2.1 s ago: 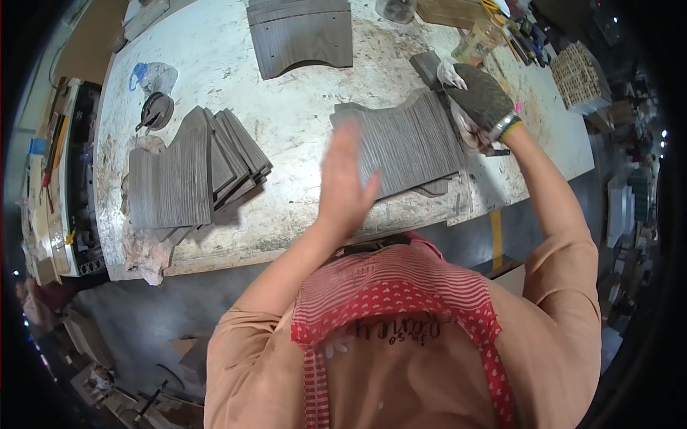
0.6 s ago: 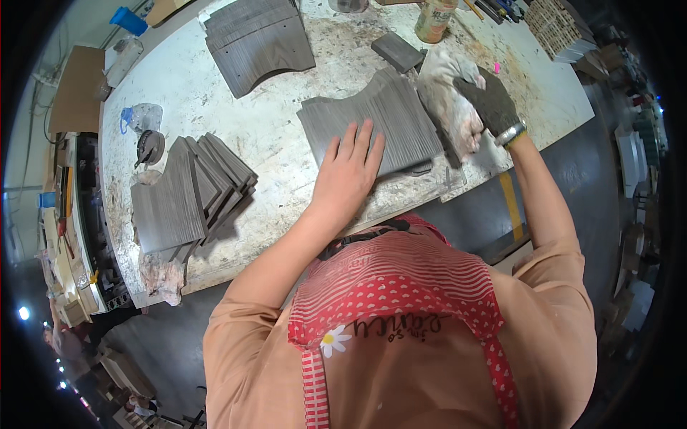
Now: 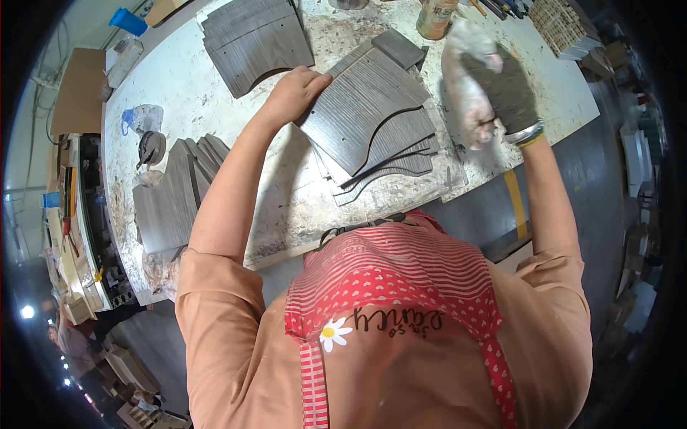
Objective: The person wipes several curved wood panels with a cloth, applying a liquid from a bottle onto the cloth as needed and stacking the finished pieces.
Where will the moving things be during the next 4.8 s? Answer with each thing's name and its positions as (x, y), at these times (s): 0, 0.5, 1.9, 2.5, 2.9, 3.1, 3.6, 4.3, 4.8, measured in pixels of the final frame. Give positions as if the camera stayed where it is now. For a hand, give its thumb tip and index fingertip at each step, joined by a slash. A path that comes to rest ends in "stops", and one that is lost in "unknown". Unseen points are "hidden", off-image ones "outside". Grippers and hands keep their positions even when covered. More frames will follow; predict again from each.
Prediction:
stained white cloth: (468, 84) (374, 73) (409, 78) (349, 78) (311, 92) (325, 96) (387, 77) (345, 84) (383, 114)
curved gray wood panel: (363, 109) (358, 129) (353, 124) (354, 132) (341, 153) (344, 139) (366, 128) (376, 136) (362, 153)
left hand: (329, 78)/(325, 80) (336, 85)/(329, 89) (397, 177)/(410, 149) (401, 173)/(416, 154) (405, 159)/(424, 136) (401, 162)/(421, 143) (405, 156)/(422, 136) (331, 121)/(306, 104) (342, 116)/(335, 91)
right hand: (457, 82)/(460, 69) (376, 114)/(364, 103) (407, 101)/(406, 90) (359, 84)/(358, 78) (322, 111)/(324, 106) (342, 106)/(333, 102) (376, 69)/(378, 63) (366, 85)/(349, 70) (384, 156)/(376, 154)

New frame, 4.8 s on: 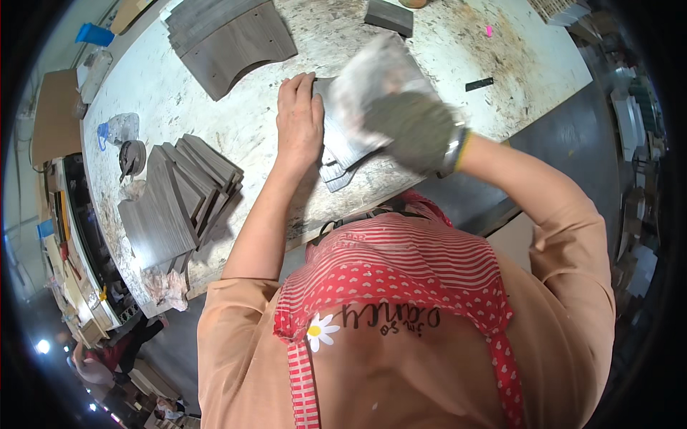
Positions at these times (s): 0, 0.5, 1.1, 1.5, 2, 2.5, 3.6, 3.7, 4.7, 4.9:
stained white cloth: (368, 91) (343, 125) (461, 89) (479, 78) (462, 83) (339, 114) (363, 90) stops
curved gray wood panel: (349, 134) (385, 86) (358, 102) (284, 37) (260, 53) (250, 54) stops
curved gray wood panel: hidden hidden hidden (365, 107) (365, 107) (382, 88) (340, 113) stops
left hand: (323, 98)/(313, 72) (318, 102)/(312, 76) (388, 145)/(383, 94) (243, 22)/(241, 12) (234, 24)/(223, 3) (325, 113)/(294, 90) (208, 87)/(206, 88) (211, 87)/(207, 87) (225, 77)/(204, 81) (208, 67)/(197, 70)
right hand: (374, 136)/(365, 135) (358, 155)/(351, 155) (474, 77)/(480, 50) (492, 66)/(490, 47) (470, 71)/(471, 57) (370, 141)/(354, 129) (359, 97)/(355, 78) stops

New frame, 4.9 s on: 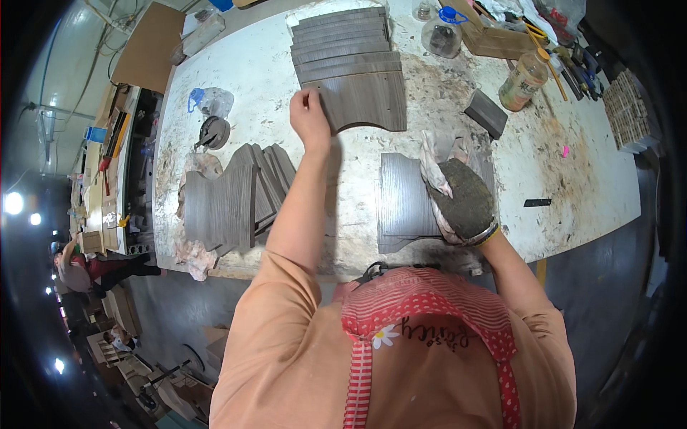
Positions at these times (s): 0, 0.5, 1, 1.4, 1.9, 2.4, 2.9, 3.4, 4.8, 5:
stained white cloth: (437, 180) (437, 180) (485, 161) (423, 145) (440, 156) (503, 166) (415, 170) (431, 151) (493, 146) (538, 162)
curved gray wood panel: (414, 196) (414, 196) (414, 196) (419, 200) (420, 215) (435, 190) (412, 200) (424, 194) (434, 197) (429, 203)
left hand: (317, 92)/(306, 89) (333, 75)/(319, 77) (408, 153)/(408, 142) (458, 245)/(477, 222) (412, 192)/(392, 151) (452, 226)/(462, 189) (472, 231)/(487, 202) (476, 230)/(489, 202) (434, 235)/(448, 190) (421, 222)/(436, 194)
right hand: (435, 185)/(438, 168) (433, 186)/(438, 165) (484, 157)/(487, 139) (427, 158)/(433, 165) (418, 174)/(417, 157) (486, 139)/(488, 120) (394, 148)/(402, 147) (398, 151)/(410, 149) (514, 139)/(514, 116) (551, 147)/(550, 134)

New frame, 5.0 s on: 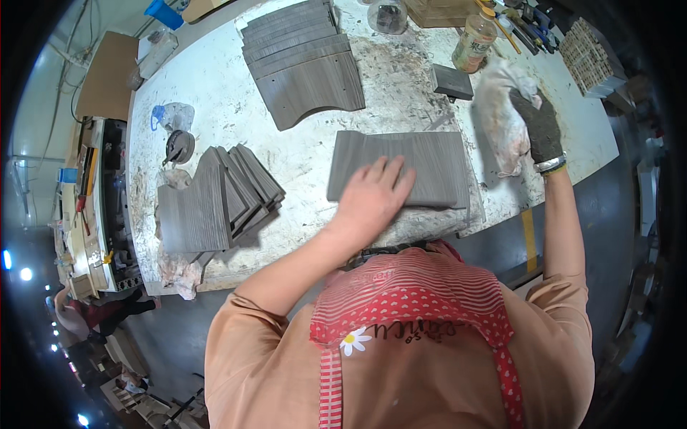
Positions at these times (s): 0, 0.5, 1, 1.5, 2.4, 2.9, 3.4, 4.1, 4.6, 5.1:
stained white cloth: (502, 113) (500, 142) (401, 145) (409, 109) (494, 158) (452, 166) (466, 145) (481, 178) (478, 178) (446, 204)
curved gray wood panel: (399, 169) (324, 95) (322, 100) (322, 100) (322, 100) (322, 100) hidden hidden hidden hidden
curved gray wood panel: hidden (414, 168) (377, 173) (408, 172) (452, 196) (386, 167) (364, 149) (316, 119) stops
curved gray wood panel: hidden hidden hidden hidden hidden (453, 193) (453, 193) (453, 193) (408, 176) (361, 166)
left hand: (395, 191)/(405, 159) (319, 67)/(319, 46) (405, 221)/(418, 192) (394, 192)/(400, 172) (406, 174)/(433, 169) (357, 143)/(368, 131) (348, 104)/(340, 88) (373, 134)/(374, 109) (415, 158)/(403, 111) (294, 79)/(322, 107)
right hand: (512, 95)/(509, 83) (514, 128)/(512, 117) (421, 157)/(416, 144) (424, 115)/(421, 104) (489, 143)/(486, 132) (429, 129)/(427, 112) (465, 129)/(462, 114) (489, 164)/(485, 148) (488, 158)/(487, 148) (437, 179)/(423, 160)

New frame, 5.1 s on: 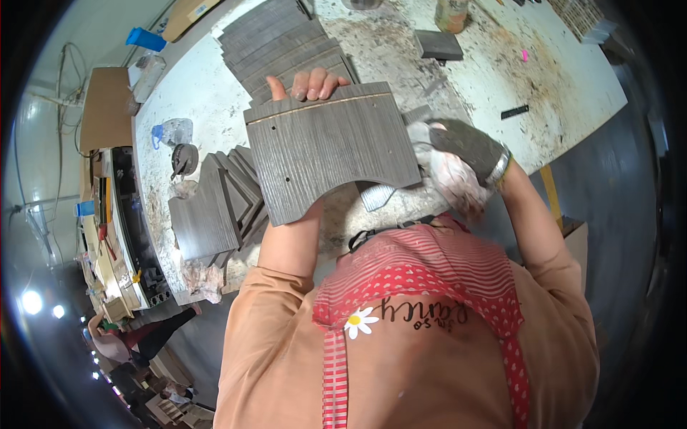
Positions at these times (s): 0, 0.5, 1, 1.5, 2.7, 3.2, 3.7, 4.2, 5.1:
stained white cloth: (451, 172) (446, 158) (474, 109) (398, 115) (477, 188) (463, 133) (508, 109) (481, 93) (338, 67)
curved gray wood panel: (311, 66) (311, 66) (311, 66) (311, 66) (311, 66) (311, 66) (311, 66) (311, 66) (274, 73)
curved gray wood panel: (331, 145) (344, 131) (376, 124) (364, 176) (401, 154) (390, 163) stops
stack of curved gray wood panels: (279, 48) (279, 48) (279, 48) (279, 48) (279, 48) (279, 48) (279, 48) (279, 48) (259, 36)
left hand: (270, 75)/(300, 96) (262, 75)/(315, 67) (324, 125)/(327, 121) (381, 118)/(384, 99) (402, 119)/(400, 101) (455, 83)/(463, 90) (486, 41)/(474, 34) (359, 45)/(319, 24) (277, 92)/(240, 98)
right hand: (437, 147)/(419, 129) (411, 118)/(407, 123) (465, 86)/(455, 72) (393, 156)/(395, 148) (470, 156)/(476, 147) (496, 130)/(480, 106) (498, 141)/(501, 112) (498, 90)/(480, 83) (331, 63)/(335, 53)

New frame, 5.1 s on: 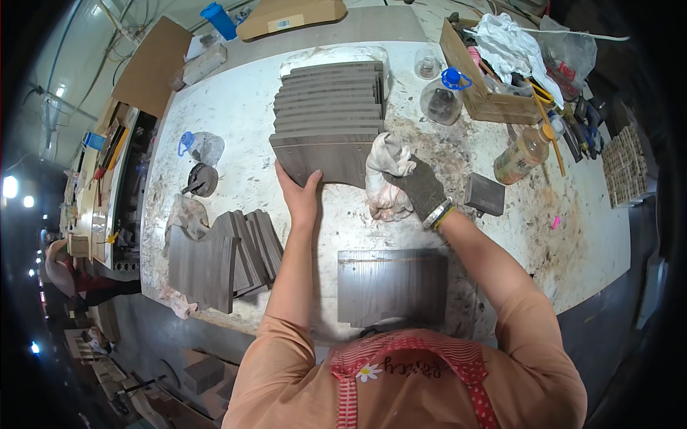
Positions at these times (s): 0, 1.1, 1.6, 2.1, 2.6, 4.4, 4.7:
stained white cloth: (386, 177) (439, 132) (399, 99) (451, 53) (491, 210) (514, 260) (525, 267)
stack of curved gray wood panels: (328, 118) (332, 118) (336, 131) stops
curved gray wood panel: hidden (334, 68) (329, 72) (348, 65) (338, 88) (325, 156) (325, 156)
left hand: (318, 170)/(281, 154) (282, 86)/(283, 91) (285, 61)/(284, 61) (310, 12)/(306, 15) (279, 81)/(273, 73) (456, 176)/(455, 153) (522, 177)/(503, 121)
right hand: (382, 172)/(391, 159) (447, 114)/(436, 115) (400, 76)/(391, 77) (477, 44)/(450, 13) (500, 204)/(488, 184) (536, 260)/(524, 241) (551, 265)/(536, 248)

